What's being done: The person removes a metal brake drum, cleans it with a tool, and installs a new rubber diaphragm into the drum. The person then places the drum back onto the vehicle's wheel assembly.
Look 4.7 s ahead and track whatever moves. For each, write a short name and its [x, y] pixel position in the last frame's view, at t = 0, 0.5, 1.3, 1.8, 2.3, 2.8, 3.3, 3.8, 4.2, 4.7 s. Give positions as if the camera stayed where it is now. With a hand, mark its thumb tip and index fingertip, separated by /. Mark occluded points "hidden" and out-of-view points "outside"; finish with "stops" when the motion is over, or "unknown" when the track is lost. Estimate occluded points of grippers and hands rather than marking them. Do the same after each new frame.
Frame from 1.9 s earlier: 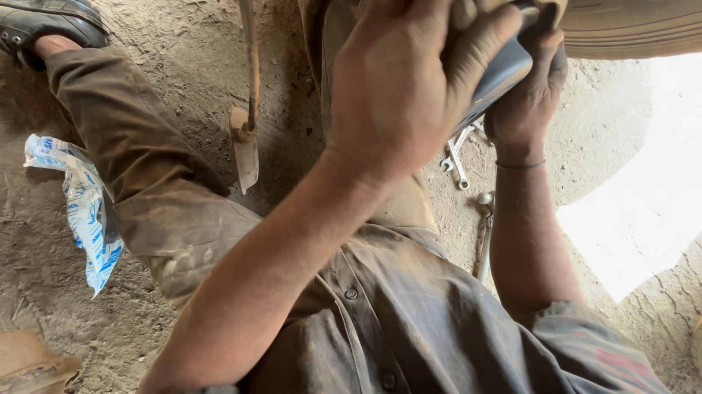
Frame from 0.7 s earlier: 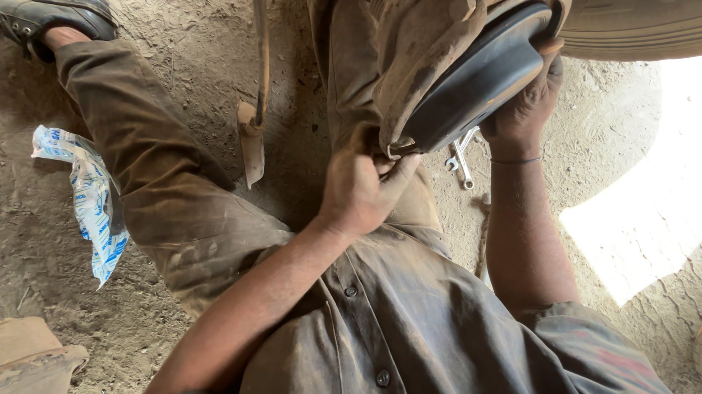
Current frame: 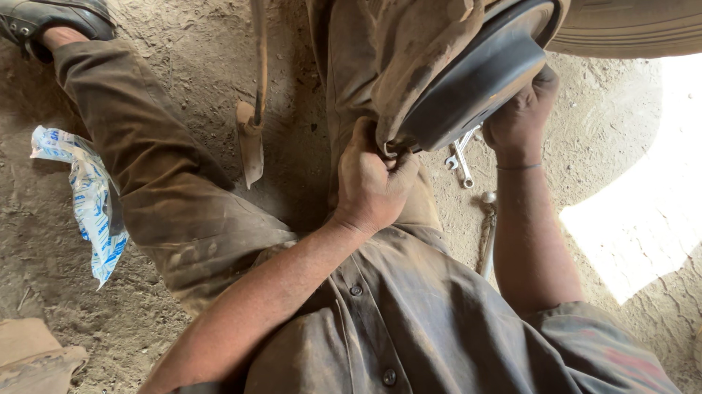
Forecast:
black metal drum cover: [477, 85] [478, 84] [480, 87] [480, 89] [480, 89] [485, 90] [483, 89] [480, 89] [509, 81] [512, 74]
dusty metal clamp ring with bolts: [437, 63] [438, 60] [442, 61] [441, 63] [442, 64] [443, 65] [441, 64] [445, 52] outside outside
left hand: [410, 149]/[392, 135] [419, 153]/[416, 153] [421, 153]/[415, 152] [424, 151]/[421, 159] [431, 148]/[427, 141] [430, 148]/[421, 144] [428, 145]/[422, 136] [404, 124]/[381, 58] outside outside
right hand: [522, 78]/[499, 63] [517, 66]/[491, 65] [499, 79]/[486, 63] [472, 103]/[455, 93] [477, 102]/[449, 93] [484, 106]/[446, 90] [520, 92]/[461, 65] [563, 71]/[510, 32] [566, 69]/[520, 22] [570, 64]/[541, 15]

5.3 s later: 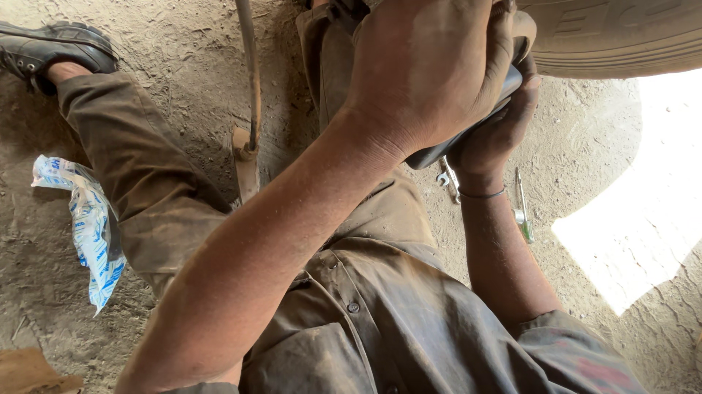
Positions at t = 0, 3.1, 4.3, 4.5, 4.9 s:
black metal drum cover: [483, 109] [420, 159] stops
dusty metal clamp ring with bolts: [522, 33] hidden [501, 42] [504, 43] hidden
right hand: [540, 82]/[506, 39] [413, 185]/[412, 180] [489, 30]/[474, 12] [483, 35]/[473, 13] [513, 11]/[498, 7]

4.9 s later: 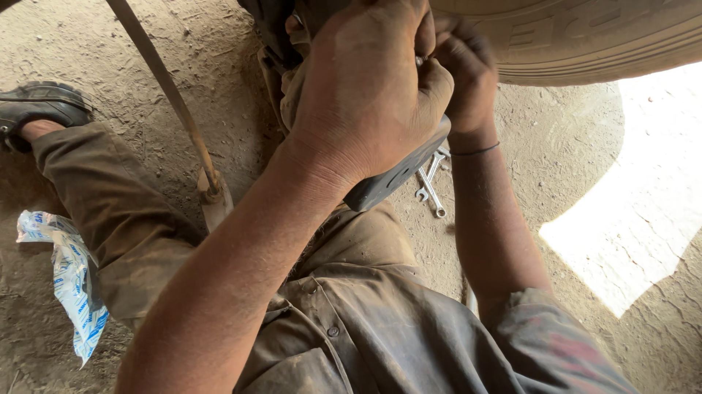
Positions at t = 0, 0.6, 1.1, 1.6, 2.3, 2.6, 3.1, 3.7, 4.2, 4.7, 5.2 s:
left hand: [430, 58]/[421, 45] [432, 66]/[413, 4] [427, 63]/outside [425, 68]/outside [425, 63]/[393, 19] [424, 63]/[395, 22] [423, 67]/[396, 24] [421, 63]/[396, 25] [420, 68]/[395, 20] stops
right hand: [448, 39]/[434, 36] [440, 66]/[439, 47] [433, 63]/[430, 53] [432, 57]/[427, 64] [431, 54]/[420, 62] [428, 47]/[417, 66] [423, 48]/[419, 53] [435, 47]/[422, 63] [424, 33]/[415, 67] [428, 44]/[413, 61] [428, 41]/[420, 68]

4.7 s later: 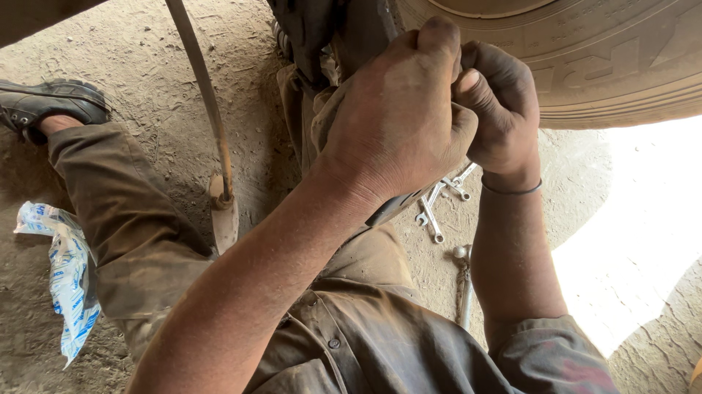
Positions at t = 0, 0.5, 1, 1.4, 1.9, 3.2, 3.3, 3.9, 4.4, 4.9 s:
right hand: [464, 78]/[446, 91] [463, 76]/[450, 98] [469, 76]/[444, 90] [467, 83]/[453, 91] [464, 79]/[447, 96] [463, 87]/[450, 81] [463, 85]/[441, 78] [464, 95]/[461, 87] [466, 87]/[461, 94] [463, 85]/[453, 101]

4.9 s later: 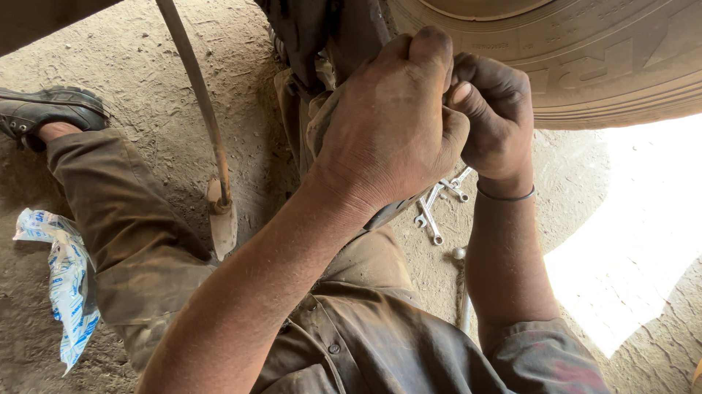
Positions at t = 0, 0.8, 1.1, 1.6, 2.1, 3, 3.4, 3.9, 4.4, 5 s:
small metal nut: hidden hidden hidden hidden hidden hidden [460, 81] [481, 74] hidden hidden
left hand: [453, 96]/[431, 68] [450, 99]/[432, 68] [447, 103]/[431, 67] [448, 100]/[432, 63] [452, 102]/[431, 71] [445, 103]/[430, 65] [444, 94]/[431, 56] [456, 73]/[442, 68] [467, 64]/[484, 64] [487, 45]/[483, 64]
right hand: [456, 88]/[447, 104] [459, 89]/[443, 84] [454, 83]/[441, 102] [457, 76]/[438, 103] [460, 94]/[444, 93] [475, 78]/[456, 88] [488, 72]/[465, 84] [510, 66]/[481, 71] [502, 68]/[476, 55] [479, 80]/[455, 70]

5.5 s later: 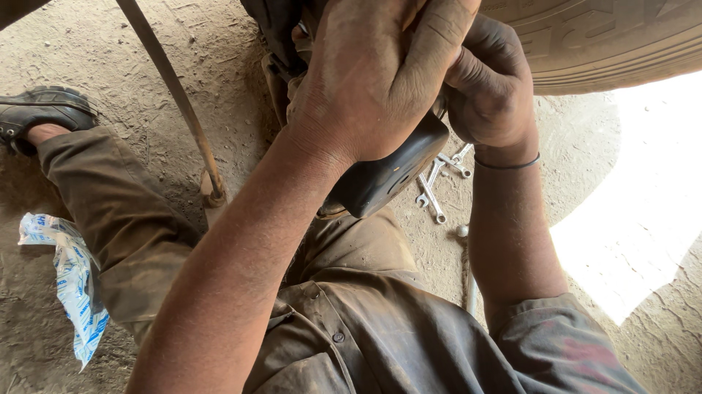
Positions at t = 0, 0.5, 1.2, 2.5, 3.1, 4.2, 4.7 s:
black metal drum cover: [395, 170] [395, 170] [395, 170] [395, 170] [395, 170] [401, 155] [405, 155]
left hand: [447, 14]/[458, 23] [452, 11]/[459, 26] [453, 12]/[462, 19] [461, 6]/[461, 22] [452, 11]/[464, 19] [348, 184]/[315, 168] [348, 193]/[310, 178]
right hand: [455, 51]/[431, 57] [451, 53]/[426, 42] [449, 43]/[424, 69] [461, 57]/[429, 48] [453, 40]/[419, 55] [455, 119]/[435, 113] [448, 135]/[432, 116]

